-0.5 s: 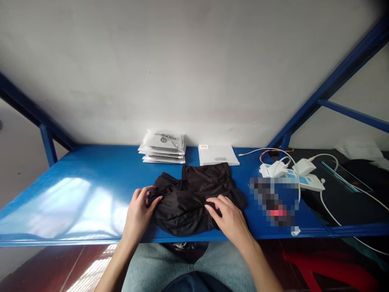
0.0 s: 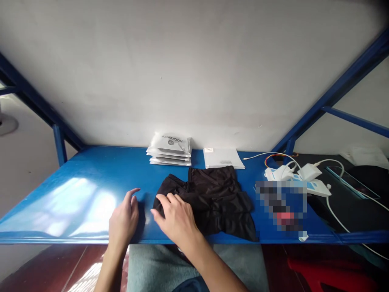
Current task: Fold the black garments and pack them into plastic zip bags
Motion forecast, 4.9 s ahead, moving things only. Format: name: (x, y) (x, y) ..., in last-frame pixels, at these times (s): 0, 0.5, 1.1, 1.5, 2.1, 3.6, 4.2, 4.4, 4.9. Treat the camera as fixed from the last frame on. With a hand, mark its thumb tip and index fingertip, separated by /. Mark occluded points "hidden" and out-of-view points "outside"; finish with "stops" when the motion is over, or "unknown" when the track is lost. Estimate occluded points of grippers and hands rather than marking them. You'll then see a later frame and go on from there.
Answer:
black fabric garment: (204, 203) (204, 205) (205, 206) (204, 204) (205, 203) (210, 203) (215, 205) stops
left hand: (136, 198)/(138, 191) (139, 198)/(140, 192) (141, 199)/(143, 195) (142, 199)/(143, 196) (141, 199)/(143, 196) (228, 188)/(217, 191) (234, 183)/(231, 182) (222, 168)/(220, 169) (214, 163)/(213, 165)
right hand: (156, 212)/(159, 199) (168, 194)/(161, 191) (184, 194)/(175, 191) (210, 200)/(204, 194) (189, 198)/(182, 182) (236, 189)/(235, 175) (250, 191)/(246, 180) (251, 190)/(248, 181) (246, 191)/(245, 179)

